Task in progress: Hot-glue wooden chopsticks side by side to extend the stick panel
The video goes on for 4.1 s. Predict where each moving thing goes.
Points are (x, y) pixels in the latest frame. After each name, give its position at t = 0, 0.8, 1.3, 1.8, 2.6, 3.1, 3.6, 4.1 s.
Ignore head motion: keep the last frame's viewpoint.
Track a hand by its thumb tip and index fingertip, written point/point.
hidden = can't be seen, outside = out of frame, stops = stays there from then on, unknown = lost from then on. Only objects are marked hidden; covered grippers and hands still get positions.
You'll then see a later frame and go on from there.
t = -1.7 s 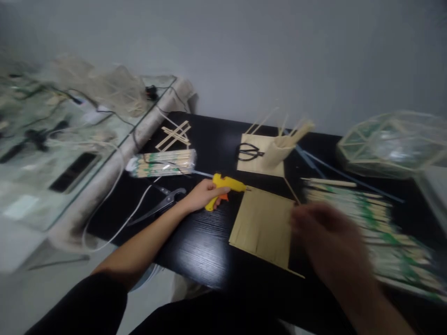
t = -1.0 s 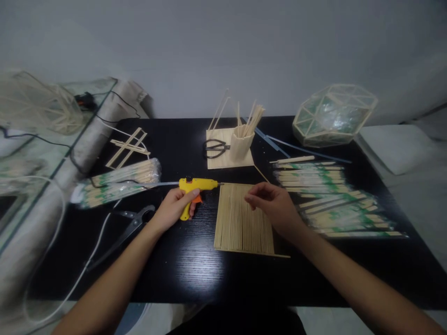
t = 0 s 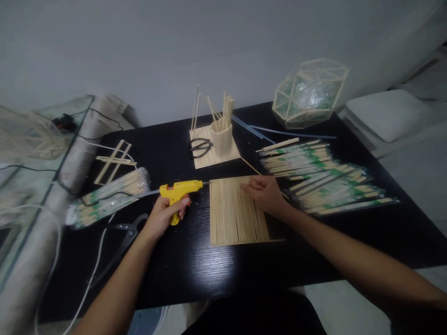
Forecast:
yellow hot glue gun: (177, 191) (186, 195) (190, 199) (189, 184) (188, 191) stops
left hand: (191, 198)/(186, 206) (197, 200)/(195, 205) (197, 204)/(195, 207) (199, 188)/(197, 196) (195, 194)/(191, 205) stops
right hand: (239, 183)/(264, 189) (239, 186)/(250, 195) (249, 192)/(248, 195) (245, 188)/(243, 191) (241, 188)/(241, 192) (241, 190)/(240, 194) stops

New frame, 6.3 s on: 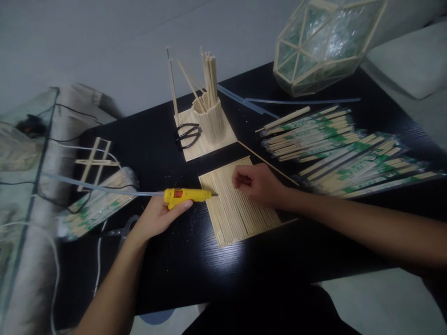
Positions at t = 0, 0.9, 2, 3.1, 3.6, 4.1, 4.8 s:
yellow hot glue gun: (183, 196) (186, 204) (189, 213) (193, 221) (196, 225) stops
left hand: (190, 203)/(186, 208) (193, 209)/(185, 215) (197, 218)/(186, 223) (201, 226)/(187, 230) (204, 232)/(189, 234) stops

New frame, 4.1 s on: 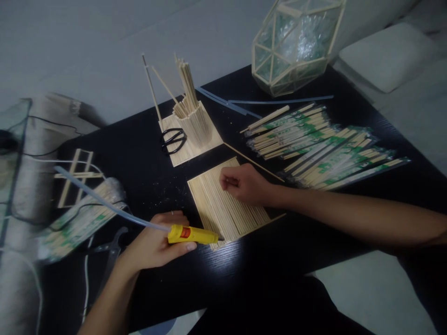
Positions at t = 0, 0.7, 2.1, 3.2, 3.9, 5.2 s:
yellow hot glue gun: (189, 235) (188, 234) (185, 230) (173, 209) (169, 200) (170, 197)
left hand: (196, 241)/(180, 244) (195, 240)/(182, 243) (192, 235)/(181, 242) (183, 213)/(180, 218) (180, 205)/(176, 212) (180, 197)/(177, 215)

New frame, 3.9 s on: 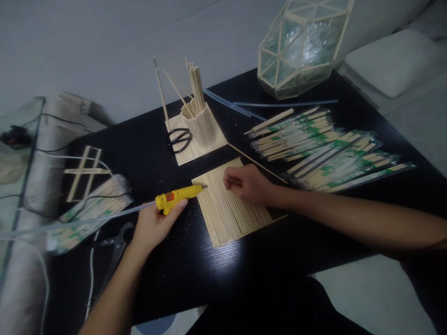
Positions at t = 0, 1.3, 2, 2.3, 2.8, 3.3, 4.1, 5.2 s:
yellow hot glue gun: (174, 197) (175, 194) (181, 211) (187, 220) (192, 230) (185, 222) (190, 226) (194, 228)
left hand: (184, 202)/(180, 210) (184, 194)/(181, 213) (190, 216)/(183, 227) (193, 229)/(186, 237) (198, 241)/(195, 248) (194, 236)/(192, 234) (193, 239)/(191, 242) (199, 239)/(194, 243)

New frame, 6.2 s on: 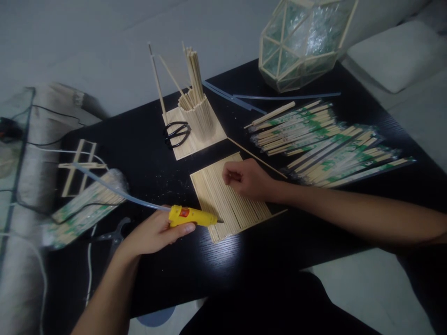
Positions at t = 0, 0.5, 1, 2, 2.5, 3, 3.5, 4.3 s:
yellow hot glue gun: (188, 217) (186, 213) (183, 209) (177, 198) (174, 193) stops
left hand: (193, 226)/(184, 235) (192, 221)/(182, 231) (190, 216)/(179, 228) (186, 205)/(175, 220) (185, 197)/(175, 215) (183, 195)/(174, 215) (183, 194)/(175, 214) (187, 195)/(185, 206)

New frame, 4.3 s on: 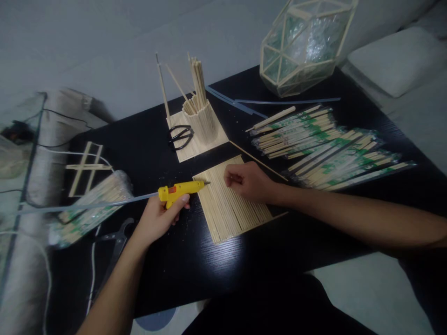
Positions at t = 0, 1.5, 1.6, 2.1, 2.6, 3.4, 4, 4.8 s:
yellow hot glue gun: (177, 192) (192, 219) (193, 221) (190, 221) (191, 219) (196, 225) (190, 215) (192, 220)
left hand: (190, 196)/(187, 207) (197, 230)/(192, 233) (198, 232)/(195, 233) (197, 232)/(189, 238) (198, 229)/(190, 234) (205, 236)/(195, 241) (196, 224)/(190, 229) (198, 230)/(191, 234)

